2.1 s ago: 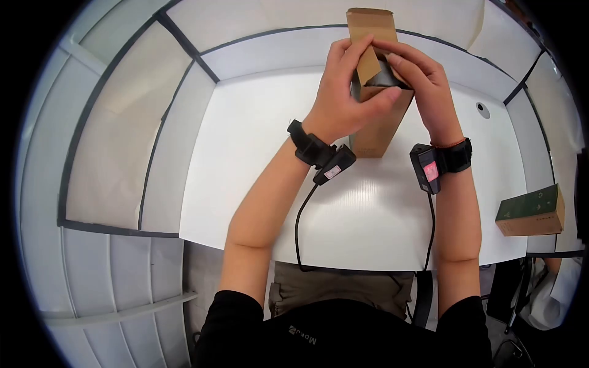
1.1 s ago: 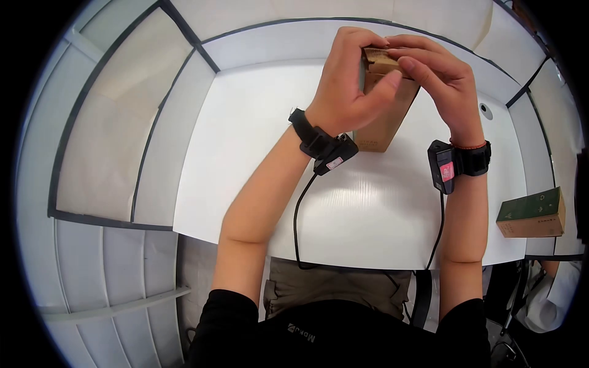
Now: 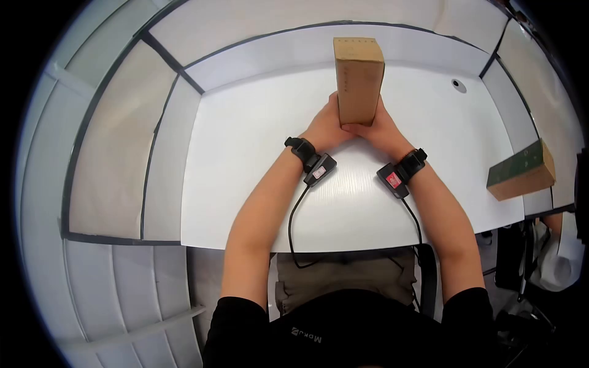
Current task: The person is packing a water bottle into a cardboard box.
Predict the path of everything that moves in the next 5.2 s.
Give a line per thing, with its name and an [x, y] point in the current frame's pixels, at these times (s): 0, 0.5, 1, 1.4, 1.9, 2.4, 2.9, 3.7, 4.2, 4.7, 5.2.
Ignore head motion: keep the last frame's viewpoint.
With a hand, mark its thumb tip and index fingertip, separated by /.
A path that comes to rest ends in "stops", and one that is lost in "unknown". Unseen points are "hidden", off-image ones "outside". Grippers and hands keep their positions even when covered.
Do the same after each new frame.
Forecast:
brown and green cardboard box: [358, 83] [477, 156] [504, 157] [517, 156] [523, 183] [527, 190] stops
brown and green cardboard box: hidden hidden hidden hidden hidden hidden hidden hidden hidden [532, 247] [515, 182]
left hand: [362, 130]/[349, 93] [358, 133]/[354, 119] [356, 130]/[354, 119] [355, 129]/[354, 119] [354, 130]/[354, 120] [355, 130]/[354, 119] [355, 129]/[353, 118] [355, 130]/[354, 120] [353, 130]/[352, 120] [353, 130]/[352, 121] [355, 119]/[357, 117]
right hand: [345, 124]/[357, 93] [447, 182]/[458, 163] [475, 173]/[492, 159] [493, 168]/[507, 158] [499, 200]/[507, 189] [507, 209]/[512, 198] [539, 225]/[554, 218] [533, 216]/[540, 201] [534, 221]/[540, 207] [531, 260]/[531, 255] [488, 236]/[500, 218]

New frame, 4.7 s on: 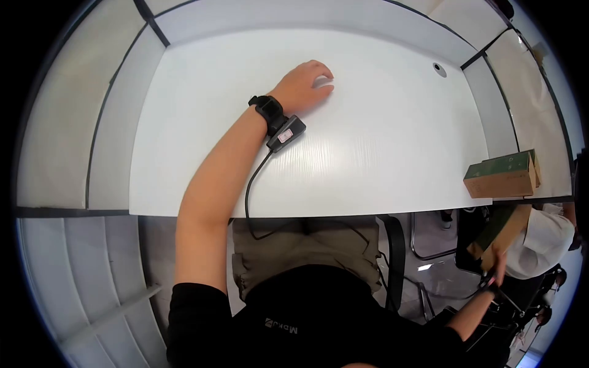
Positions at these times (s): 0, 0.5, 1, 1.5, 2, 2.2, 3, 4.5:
brown and green cardboard box: [498, 235] [494, 166] [291, 33] [286, 48] [311, 43] [304, 40] [322, 37] [307, 45]
beige water bottle with gray cap: hidden hidden [315, 39] [392, 37] [417, 39] stops
left hand: [329, 88]/[329, 80] [335, 76]/[336, 75] [325, 58]/[313, 39] [266, 30]/[302, 37] [304, 44]/[307, 36] [298, 44]/[297, 35] [315, 48]/[308, 37] [301, 39]/[321, 43]
right hand: [498, 246]/[497, 242] [464, 215]/[476, 199] [309, 81]/[332, 59] [372, 47]/[381, 42] [394, 51]/[417, 48] [416, 57]/[453, 62] [340, 62]/[333, 64] [332, 76]/[332, 47]

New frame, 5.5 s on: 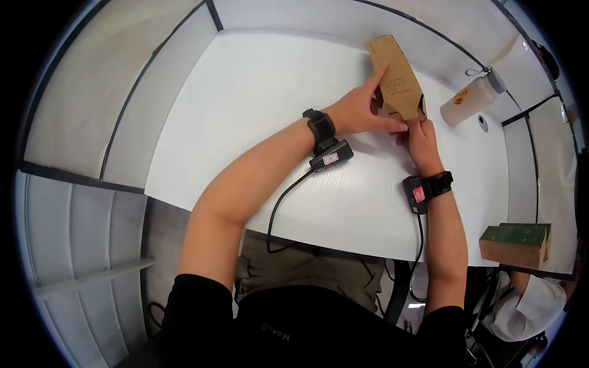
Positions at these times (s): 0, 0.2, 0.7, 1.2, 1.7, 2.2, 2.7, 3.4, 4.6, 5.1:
brown and green cardboard box: [397, 80] [396, 80] [403, 82] [406, 84] [401, 81] [405, 86] [409, 88] [399, 87] [405, 88] [414, 69]
left hand: [402, 126]/[384, 65] [400, 121]/[380, 67] [389, 110]/[384, 74] [401, 119]/[395, 74] [379, 92]/[384, 66] [396, 115]/[402, 83] [397, 109]/[406, 85] [386, 95]/[392, 78] [397, 109]/[405, 85] [397, 112]/[390, 79]
right hand: [407, 110]/[395, 126] [407, 108]/[394, 128] [406, 113]/[396, 125] [407, 107]/[394, 119] [410, 113]/[415, 123] [398, 119]/[415, 83] [407, 119]/[418, 86] [405, 116]/[412, 82] [406, 111]/[415, 88] [406, 110]/[422, 88]

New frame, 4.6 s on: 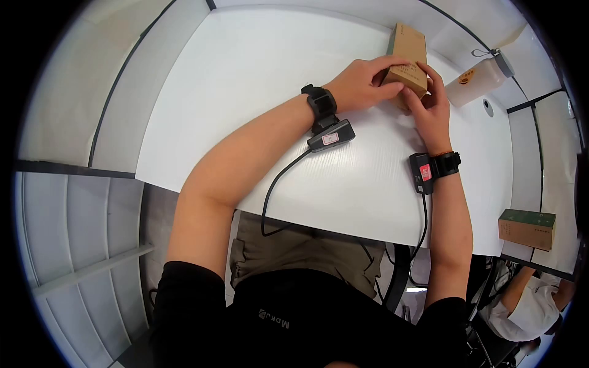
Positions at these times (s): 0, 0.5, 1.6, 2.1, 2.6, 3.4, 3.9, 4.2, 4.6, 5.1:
brown and green cardboard box: [407, 62] [417, 44] [405, 54] [391, 52] [368, 53] [375, 50] [380, 50] [356, 42] [352, 33] [345, 35]
beige water bottle with gray cap: [478, 81] [478, 81] [478, 81] [478, 81] [478, 81] [478, 81] [477, 82] [477, 95] [446, 93] [433, 98]
left hand: [398, 83]/[407, 59] [399, 87]/[391, 53] [363, 67]/[368, 27] [355, 44]/[320, 24] [357, 30]/[368, 42] [370, 37]/[377, 43] [353, 22]/[373, 36] [330, 21]/[361, 29] [323, 25]/[349, 26] [333, 22]/[355, 25]
right hand: [409, 86]/[418, 63] [408, 85]/[426, 64] [440, 85]/[430, 66] [427, 83]/[413, 85] [403, 91]/[392, 83] [467, 82]/[497, 97] [466, 84]/[483, 91] [469, 90]/[477, 90] [419, 84]/[444, 71] [400, 94]/[445, 76]

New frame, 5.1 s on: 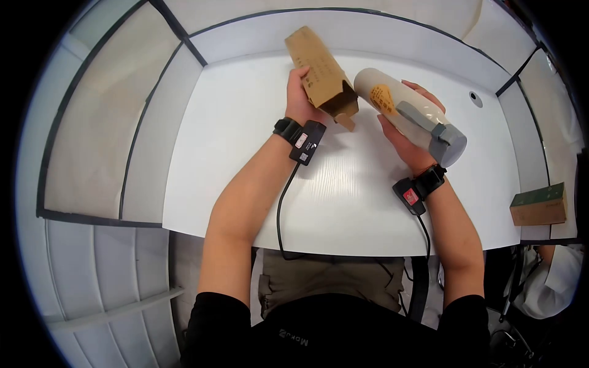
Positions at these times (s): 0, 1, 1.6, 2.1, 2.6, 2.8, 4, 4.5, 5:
brown and green cardboard box: [321, 74] [317, 71] [316, 67] [305, 65] [308, 64] [307, 64] [340, 70] [347, 73] [373, 82]
beige water bottle with gray cap: [409, 113] [409, 100] [387, 100] [375, 89] [376, 91] [376, 92] [386, 110] [368, 117] hidden
left hand: [307, 65]/[328, 61] [310, 80]/[323, 63] [323, 60]/[337, 62] [314, 59]/[325, 63] [313, 57]/[329, 62] [311, 57]/[328, 62] [342, 71]/[357, 76] [345, 69]/[366, 79] [366, 89]/[349, 78]
right hand: [378, 118]/[413, 89] [386, 110]/[390, 90] [368, 118]/[391, 77] [390, 102]/[408, 73] [387, 109]/[384, 91] [386, 115]/[383, 90] [376, 128]/[391, 84] [372, 119]/[380, 83] [376, 110]/[391, 73]

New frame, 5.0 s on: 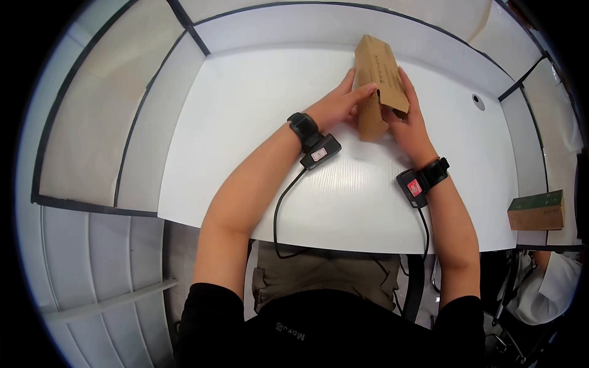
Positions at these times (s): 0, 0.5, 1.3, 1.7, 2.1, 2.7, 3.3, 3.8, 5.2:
brown and green cardboard box: [378, 78] [382, 79] [386, 75] [384, 77] [382, 76] [378, 73] [377, 74] [377, 74] [389, 60]
left hand: [371, 84]/[353, 73] [370, 110]/[366, 65] [382, 132]/[372, 74] [383, 119]/[363, 77] [378, 103]/[358, 76] [393, 113]/[371, 71] [389, 113]/[369, 65] [382, 115]/[367, 65] [371, 107]/[363, 69]
right hand: [380, 106]/[397, 70] [421, 88]/[395, 72] [405, 90]/[405, 73] [398, 95]/[401, 73] [390, 114]/[397, 74] [397, 103]/[392, 74] [394, 104]/[389, 77] [391, 109]/[390, 76] [386, 108]/[403, 70]

